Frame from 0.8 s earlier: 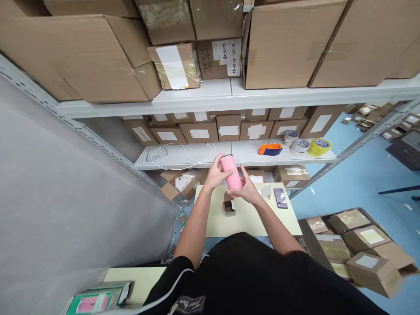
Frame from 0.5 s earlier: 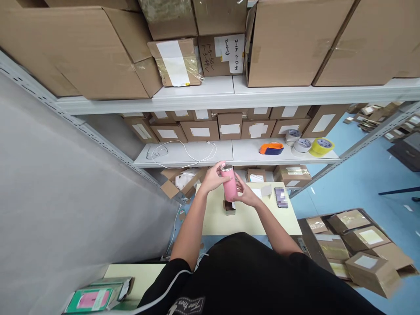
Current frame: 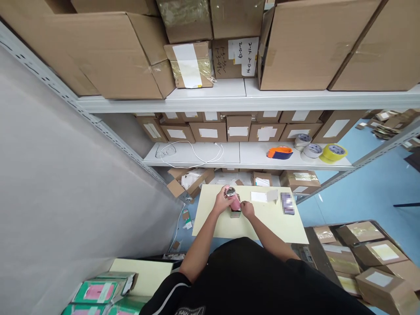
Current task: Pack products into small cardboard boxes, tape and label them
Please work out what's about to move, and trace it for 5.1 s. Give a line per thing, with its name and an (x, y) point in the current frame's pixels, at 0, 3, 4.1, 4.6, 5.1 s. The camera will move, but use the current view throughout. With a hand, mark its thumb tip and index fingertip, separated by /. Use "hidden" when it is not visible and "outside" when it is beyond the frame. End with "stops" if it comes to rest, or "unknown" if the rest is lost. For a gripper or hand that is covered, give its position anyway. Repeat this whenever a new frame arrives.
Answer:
small green product box: (236, 212) (205, 196) (209, 196) stops
orange and blue tape dispenser: (280, 153) (280, 153) (281, 150) (265, 161) (272, 211)
left hand: (233, 199)/(230, 185) (204, 194)/(201, 188) (242, 185)/(241, 174) (235, 185)/(232, 174) (245, 195)/(240, 183)

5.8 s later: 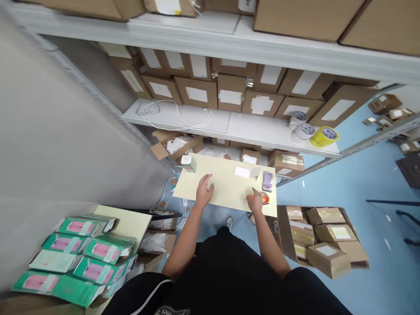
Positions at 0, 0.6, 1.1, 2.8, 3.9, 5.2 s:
cardboard shipping box with white labels: hidden outside outside outside outside (193, 214)
left hand: (211, 184)/(212, 174) (131, 243)/(124, 230) outside outside unknown
right hand: (249, 196)/(251, 188) (162, 216)/(164, 201) (55, 307)/(42, 294) unknown

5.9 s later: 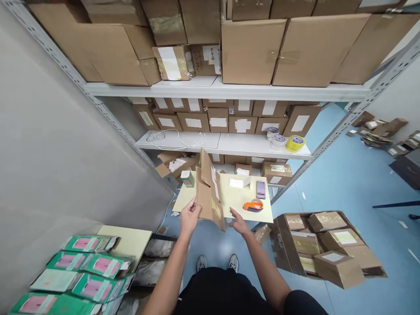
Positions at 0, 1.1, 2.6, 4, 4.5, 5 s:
cardboard shipping box with white labels: (210, 190) (220, 180) (209, 187) (211, 198) (209, 195) (207, 193)
left hand: (201, 205)/(198, 196) (199, 158)/(198, 156) (197, 175)/(197, 173) (200, 186)/(200, 182) unknown
right hand: (227, 224)/(226, 209) (239, 198)/(240, 197) (223, 200)/(225, 200) unknown

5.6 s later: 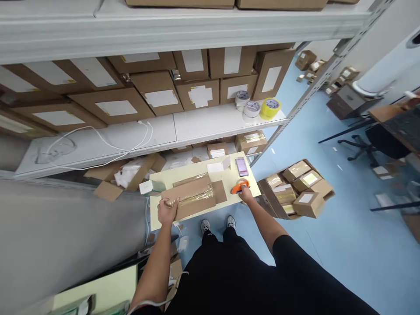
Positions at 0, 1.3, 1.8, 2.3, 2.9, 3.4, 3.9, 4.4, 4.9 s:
orange and blue tape dispenser: (240, 186) (199, 201) (198, 204) (199, 205) (196, 206) (196, 201) (196, 202) (195, 199) (192, 197)
cardboard shipping box with white labels: (192, 196) (195, 197) (188, 204) stops
left hand: (178, 198)/(168, 200) (179, 199)/(175, 198) (191, 191)/(190, 201) (195, 201)/(189, 199) (184, 199)/(179, 198) (170, 198)/(165, 199) (167, 196)/(155, 191) (161, 201)/(156, 196) (158, 208)/(153, 208)
right hand: (238, 191)/(240, 188) (198, 210)/(202, 199) (196, 214)/(201, 203) (196, 216)/(202, 203) (196, 215)/(199, 205) (198, 210)/(202, 203) (198, 211)/(202, 203) (194, 202)/(201, 199) (192, 199)/(198, 195)

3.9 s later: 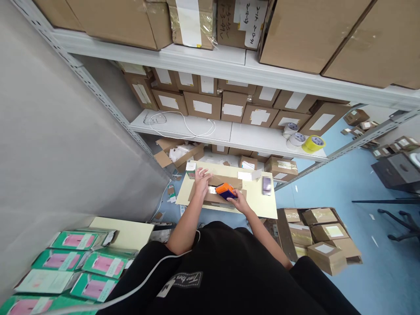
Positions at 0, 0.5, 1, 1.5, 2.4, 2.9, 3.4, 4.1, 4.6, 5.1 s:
orange and blue tape dispenser: (226, 191) (226, 188) (221, 187) (218, 187) (258, 193) (252, 198) (262, 204) stops
left hand: (212, 174)/(203, 168) (205, 176)/(201, 172) (196, 183)/(191, 182) (199, 185)/(196, 186) (201, 185)/(201, 186) (200, 184)/(198, 185) (200, 182)/(196, 184) (191, 185)/(193, 186) (208, 187)/(205, 183) (206, 196)/(202, 183)
right hand: (227, 197)/(231, 194) (228, 189)/(231, 190) (223, 187)/(228, 187) (217, 187)/(224, 186) (257, 189)/(261, 186) (252, 199)/(255, 200) (246, 197)/(245, 196) (239, 190)/(240, 188) (239, 193)/(240, 188) (241, 199)/(246, 189)

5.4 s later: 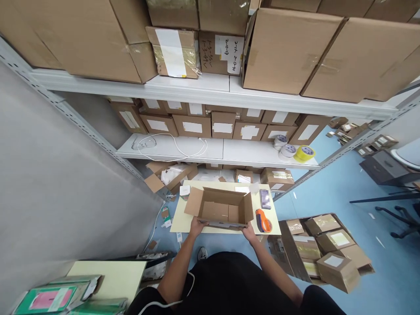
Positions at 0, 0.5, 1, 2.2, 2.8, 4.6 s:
cardboard shipping box with white labels: (222, 209) (224, 207) (223, 214) (208, 265) outside outside
right hand: (240, 227)/(240, 218) (245, 215)/(249, 203) (238, 221)/(243, 206) (201, 238)/(197, 236) outside outside

